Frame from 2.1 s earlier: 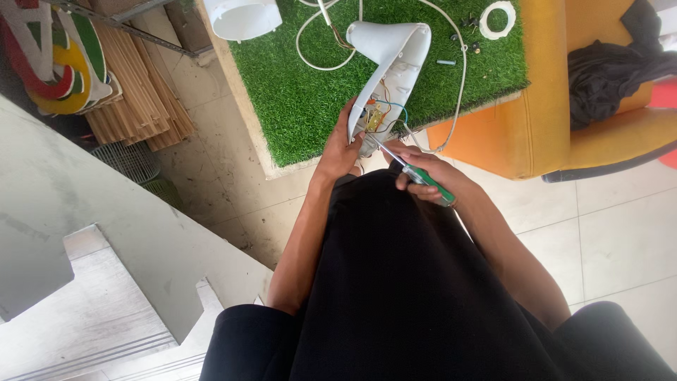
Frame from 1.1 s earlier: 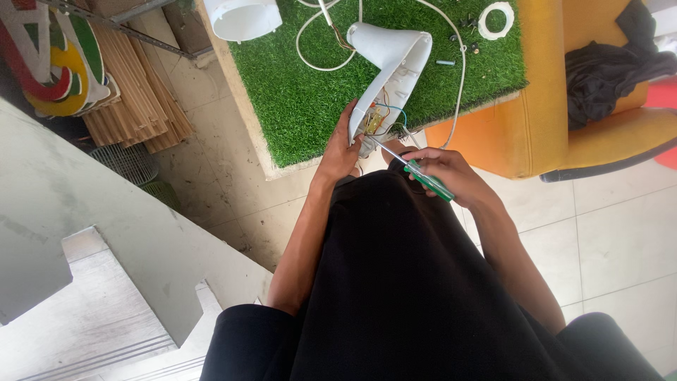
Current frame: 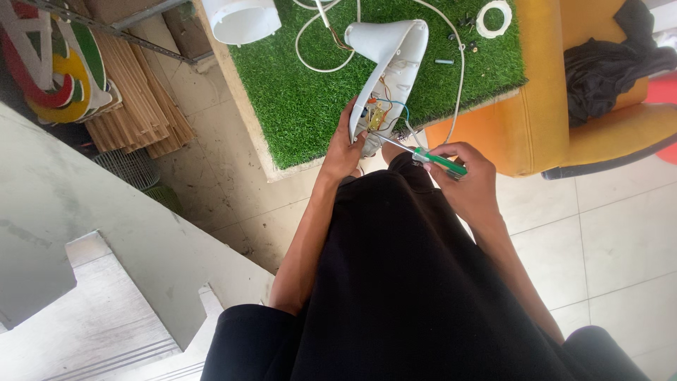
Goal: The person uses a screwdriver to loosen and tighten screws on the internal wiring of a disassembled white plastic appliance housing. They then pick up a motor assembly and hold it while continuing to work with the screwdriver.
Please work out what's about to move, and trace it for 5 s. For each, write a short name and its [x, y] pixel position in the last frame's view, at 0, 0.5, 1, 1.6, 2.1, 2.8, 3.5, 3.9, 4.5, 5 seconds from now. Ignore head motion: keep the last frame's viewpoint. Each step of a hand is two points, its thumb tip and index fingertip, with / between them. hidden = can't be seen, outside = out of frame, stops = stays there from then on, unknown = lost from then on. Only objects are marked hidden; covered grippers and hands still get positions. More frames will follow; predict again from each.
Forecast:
green-handled screwdriver: [422, 155] [422, 156] [418, 160] [416, 160] [416, 161] [412, 168] [406, 169] [413, 171] stops
right hand: [427, 165]/[433, 152] [424, 164]/[431, 150] [422, 175]/[427, 154] [437, 165]/[429, 157] [436, 166]/[424, 158] [420, 188]/[421, 165] [420, 168]/[407, 165] [406, 176]/[409, 166] [400, 160]/[387, 146] [397, 162]/[387, 148]

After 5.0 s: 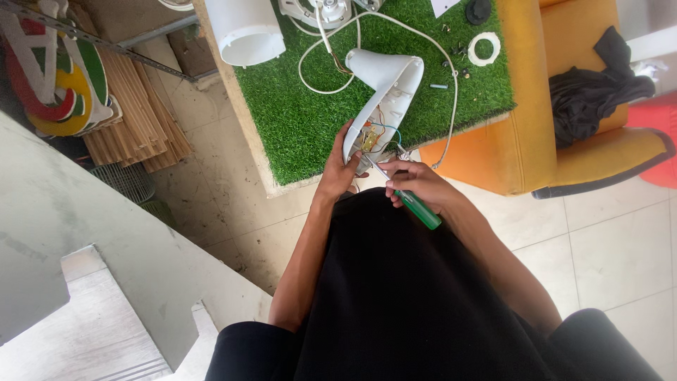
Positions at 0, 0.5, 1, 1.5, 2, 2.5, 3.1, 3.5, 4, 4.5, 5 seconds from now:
green-handled screwdriver: [406, 197] [410, 194] [408, 194] [417, 206] [421, 228] [400, 196] [377, 160] [407, 188] [419, 191] [430, 194] [398, 160]
right hand: [389, 183]/[380, 169] [384, 179]/[377, 166] [380, 163]/[367, 151] [385, 170]/[370, 150] [378, 175]/[367, 155] [379, 173]/[367, 155] [374, 164]/[379, 150] [388, 154]/[389, 146] [379, 169]/[368, 148] [382, 164]/[376, 147] [394, 164]/[392, 158]

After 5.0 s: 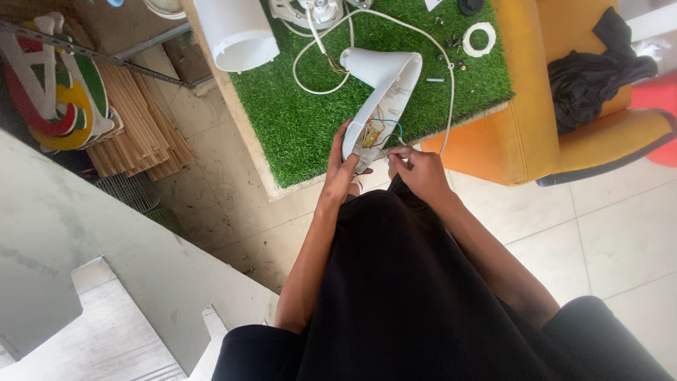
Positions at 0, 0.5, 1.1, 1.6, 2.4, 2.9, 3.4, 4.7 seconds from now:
white plastic appliance housing: [384, 102] [380, 89] [401, 72] [403, 71] [405, 69] [409, 67] stops
green-handled screwdriver: [398, 156] [482, 111] hidden hidden hidden [470, 144] [473, 137] [479, 136]
left hand: [354, 158]/[348, 119] [360, 152]/[352, 117] [397, 137]/[377, 103] [401, 133]/[379, 102] [404, 131]/[380, 102] [393, 116]/[383, 98] [386, 98]/[395, 99] [381, 92]/[393, 109]
right hand: [393, 159]/[392, 153] [467, 84]/[462, 82] [413, 124]/[408, 91] [412, 122]/[409, 91] [409, 125]/[409, 87] [413, 123]/[410, 87] [421, 117]/[417, 81] [417, 120]/[418, 83]

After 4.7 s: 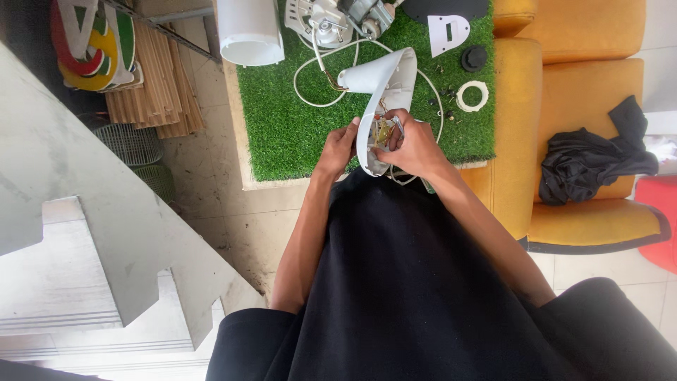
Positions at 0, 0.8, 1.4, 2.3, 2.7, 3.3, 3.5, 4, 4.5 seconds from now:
white plastic appliance housing: [386, 102] [386, 105] [382, 101] [367, 107] [367, 107] [365, 104] [361, 105] [362, 113] [363, 112]
green-handled screwdriver: [427, 185] [427, 185] [427, 185] [395, 149] [393, 153] [417, 174] [423, 181] [400, 171] [394, 171]
left hand: [357, 119]/[370, 137] [362, 121]/[369, 118] [381, 146]/[363, 109] [350, 159]/[343, 117] [351, 158]/[343, 117] [358, 148]/[341, 117] [355, 149]/[337, 117] [345, 147]/[337, 128] [351, 149]/[338, 130]
right hand: [373, 155]/[384, 121] [380, 157]/[387, 124] [380, 151]/[384, 120] [378, 154]/[376, 145] [375, 152]/[373, 141] [373, 166]/[372, 156] [404, 154]/[404, 148] [403, 186]/[399, 159] [393, 188]/[386, 160]

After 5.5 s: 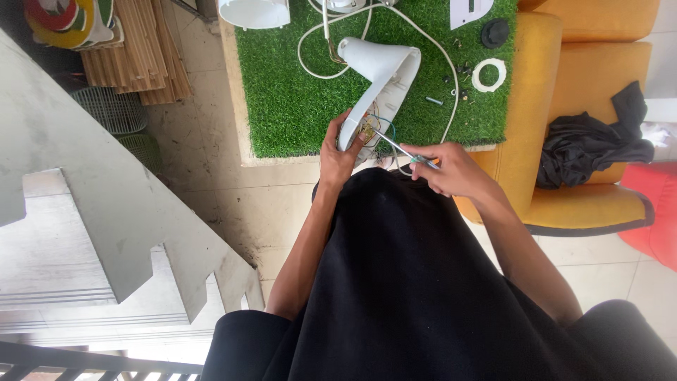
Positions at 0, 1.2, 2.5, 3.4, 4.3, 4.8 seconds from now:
green-handled screwdriver: [413, 158] [419, 150] [418, 151] [412, 161] [408, 154] [398, 155]
right hand: [417, 168]/[402, 146] [435, 144]/[431, 144] [421, 157]/[423, 147] [422, 160]/[409, 154] [411, 167]/[400, 146] [410, 172]/[398, 149]

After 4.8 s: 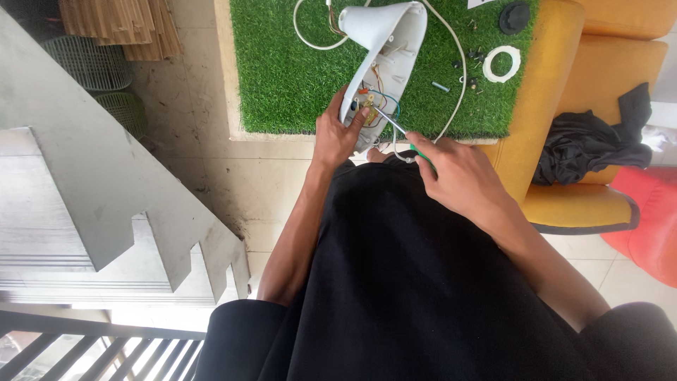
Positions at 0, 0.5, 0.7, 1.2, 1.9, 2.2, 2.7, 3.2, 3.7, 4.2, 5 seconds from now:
green-handled screwdriver: [410, 141] [419, 136] [421, 137] [414, 141] [413, 145] [412, 145] [412, 137] [419, 142] [415, 159] stops
left hand: [370, 110]/[353, 85] [370, 112]/[351, 87] [369, 112]/[350, 87] [369, 113]/[351, 88] [370, 113]/[351, 89] [370, 113]/[351, 89] [369, 113]/[351, 89] [366, 114]/[356, 90] [371, 123]/[360, 89] stops
right hand: [421, 160]/[411, 134] [424, 150]/[412, 130] [431, 144]/[417, 127] [415, 155]/[407, 130] [418, 160]/[408, 133] [419, 160]/[410, 134] [422, 159]/[409, 134] [423, 157]/[415, 130] [418, 174]/[414, 147] [417, 174]/[414, 148] [423, 164]/[411, 152]

